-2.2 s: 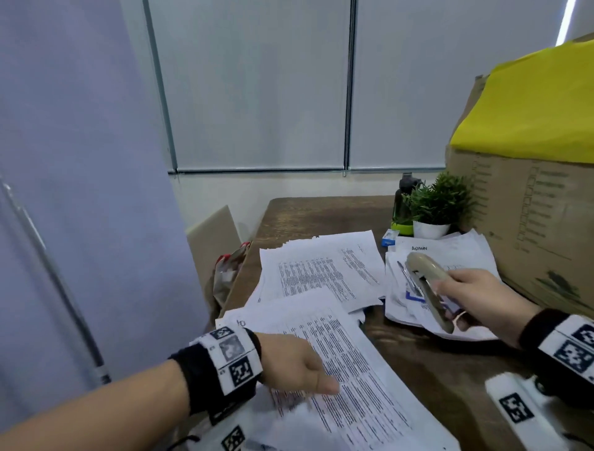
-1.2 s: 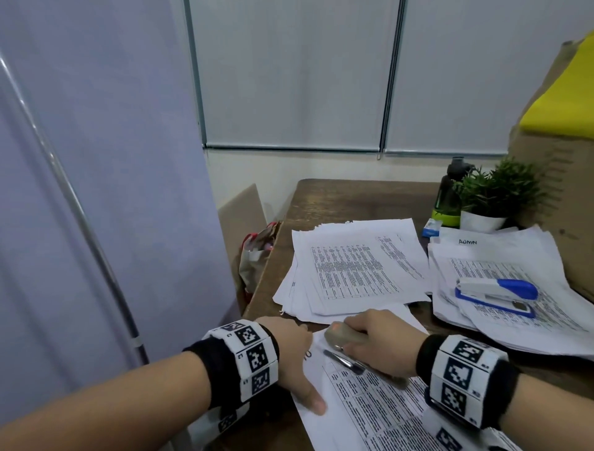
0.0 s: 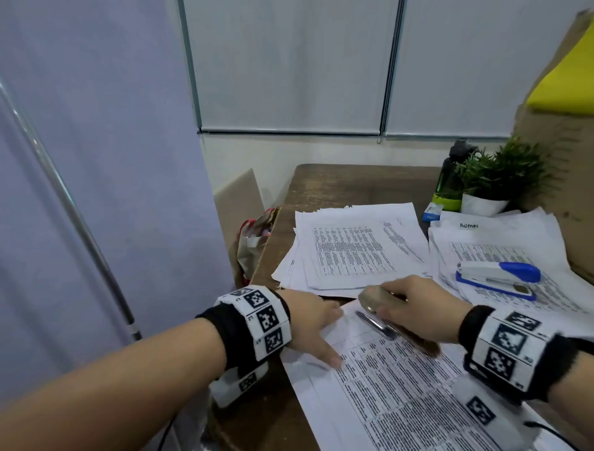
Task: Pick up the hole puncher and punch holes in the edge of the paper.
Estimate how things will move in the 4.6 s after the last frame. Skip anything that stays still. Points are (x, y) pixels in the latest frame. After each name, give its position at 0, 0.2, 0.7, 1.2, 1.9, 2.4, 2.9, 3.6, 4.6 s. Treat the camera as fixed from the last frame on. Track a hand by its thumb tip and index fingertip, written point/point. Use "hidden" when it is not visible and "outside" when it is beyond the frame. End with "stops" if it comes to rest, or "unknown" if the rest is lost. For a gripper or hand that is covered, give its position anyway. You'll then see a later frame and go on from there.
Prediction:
beige metal hole puncher: (392, 319) (391, 326) (368, 312) (413, 316) (414, 314) (392, 302) (398, 270) (297, 290) (295, 314)
printed paper set marked 10: (408, 395) (403, 393) (394, 395) (402, 387) (391, 386) (393, 385) (372, 381) stops
left hand: (339, 365)/(338, 316) (344, 382)/(348, 317) (345, 382)/(351, 317) (377, 375)/(375, 306) (372, 374)/(371, 311) (375, 374)/(374, 316) (386, 281)/(364, 258) (290, 278)/(292, 290) (231, 284)/(237, 287)
right hand: (371, 300)/(389, 316) (374, 311)/(388, 322) (359, 292)/(371, 304) (391, 296)/(414, 320) (401, 302)/(414, 315) (380, 281)/(388, 294) (401, 257)/(388, 246) (288, 276)/(294, 289) (298, 300)/(291, 302)

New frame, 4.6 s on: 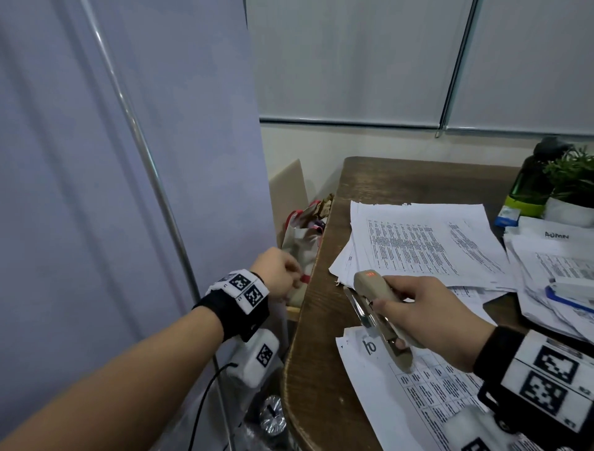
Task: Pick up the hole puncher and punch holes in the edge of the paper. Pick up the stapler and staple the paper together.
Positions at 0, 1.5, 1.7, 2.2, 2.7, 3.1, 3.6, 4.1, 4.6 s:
beige metal hole puncher: (381, 316) outside outside outside outside stops
blue and white stapler: (575, 295) (575, 295) (588, 296) outside outside outside outside outside outside
printed paper set marked 10: (436, 395) (448, 373) (449, 373) (459, 366) (511, 332) outside outside outside outside
left hand: (296, 275)/(301, 279) (468, 328)/(465, 302) (466, 316)/(463, 301) (449, 279)/(456, 272) (425, 239)/(416, 235) (492, 138)/(484, 119) (501, 153)/(493, 147) (499, 160)/(501, 157) (562, 185)/(558, 184)
right hand: (377, 301)/(368, 302) outside outside/(592, 279) outside outside/(581, 296) outside outside outside outside

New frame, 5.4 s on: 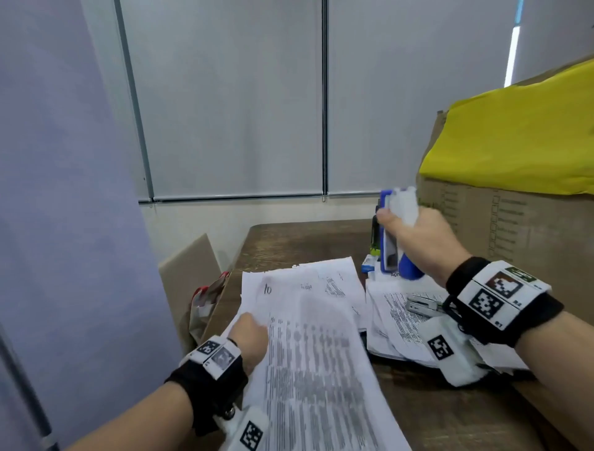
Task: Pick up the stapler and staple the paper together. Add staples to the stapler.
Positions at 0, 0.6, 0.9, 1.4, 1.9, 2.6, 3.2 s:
blue and white stapler: (397, 232) (345, 357) (337, 363) (337, 369) (355, 353) (374, 329) (415, 266)
left hand: (261, 328)/(261, 334) (306, 356)/(296, 342) (324, 380)/(311, 354) (328, 384)/(314, 357) (319, 377)/(314, 357) (324, 336)/(313, 333) (373, 277)/(359, 277)
right hand: (378, 208)/(385, 230) (344, 333)/(355, 337) (333, 324)/(351, 337) (340, 369)/(328, 346) (376, 300)/(371, 313) (402, 285)/(393, 296) (422, 251)/(422, 260)

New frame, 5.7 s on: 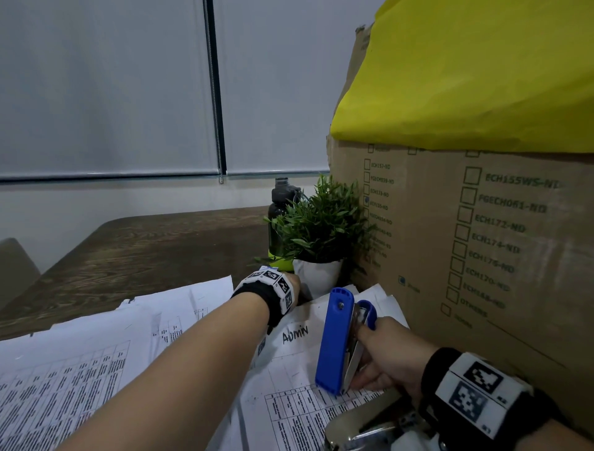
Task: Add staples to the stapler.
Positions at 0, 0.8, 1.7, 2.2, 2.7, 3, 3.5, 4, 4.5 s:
blue and white stapler: (342, 339) (340, 339) hidden hidden outside outside outside outside outside
strip of staples: hidden (286, 277) outside outside hidden hidden hidden hidden hidden
left hand: (283, 302)/(281, 302) (277, 281)/(278, 286) unknown
right hand: (351, 319)/(346, 343) (348, 316)/(344, 341) outside outside outside outside outside outside outside

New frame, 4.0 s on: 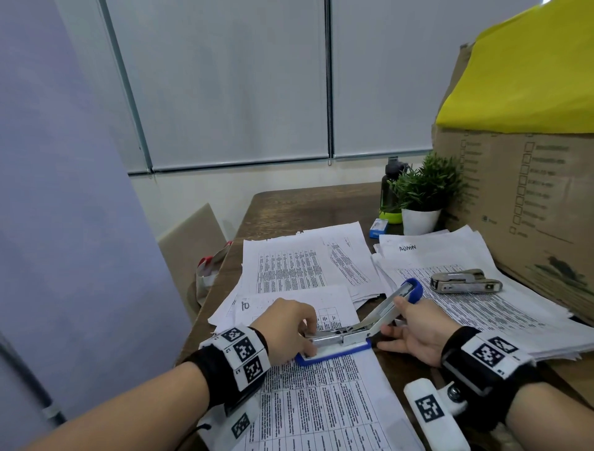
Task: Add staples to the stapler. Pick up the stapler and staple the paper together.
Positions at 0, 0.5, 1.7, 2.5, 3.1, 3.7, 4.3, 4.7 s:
blue and white stapler: (347, 338) (348, 339) (342, 353) (356, 283) (351, 305) (353, 312) (425, 194) (376, 232)
printed paper set marked 10: (314, 381) (314, 381) (303, 377) (282, 295) (296, 294) (300, 278) (303, 285) (306, 256)
left hand: (313, 350)/(314, 333) (304, 336)/(311, 339) (263, 326)/(242, 330) (222, 244)/(229, 232) (255, 233)/(248, 221) (265, 230)/(256, 217) (263, 230)/(260, 219) (238, 204)/(246, 198)
right hand: (392, 300)/(385, 307) (393, 302)/(386, 308) (323, 315)/(356, 316) (348, 294)/(330, 262) (342, 325)/(337, 280) (359, 347)/(337, 297) (406, 208)/(402, 162) (365, 250)/(360, 205)

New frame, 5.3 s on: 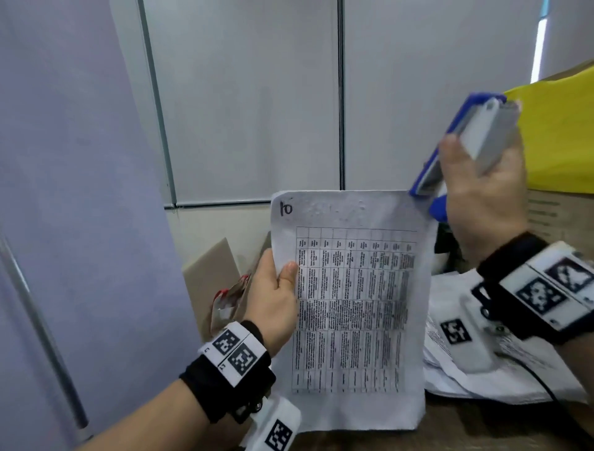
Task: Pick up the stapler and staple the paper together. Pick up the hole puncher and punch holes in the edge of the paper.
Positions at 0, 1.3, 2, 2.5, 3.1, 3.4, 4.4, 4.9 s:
beige metal hole puncher: (475, 320) (475, 320) (475, 320) (475, 320) (475, 320) (475, 320) (451, 312) (447, 325)
blue and white stapler: (464, 153) (442, 306) (471, 341) (488, 327) (448, 318) (426, 343) (441, 380) (441, 380)
printed paper set marked 10: (353, 312) (357, 329) (385, 314) (423, 336) (449, 354) stops
printed paper set with tables: (309, 295) (309, 295) (309, 295) (309, 295) (319, 298) (312, 302) (337, 400) (338, 406)
left hand: (290, 258)/(299, 245) (292, 281)/(294, 275) (336, 282)/(336, 285) (366, 297)/(366, 309) (352, 350)/(344, 328) (326, 334)/(321, 341) (319, 405)/(321, 361) (313, 417)/(309, 371)
right hand: (449, 131)/(472, 122) (422, 293)/(424, 300) (472, 347)/(472, 333) (482, 324)/(491, 318) (451, 319)/(451, 312) (411, 332)/(415, 336) (443, 311)/(457, 299) (455, 324)/(453, 323)

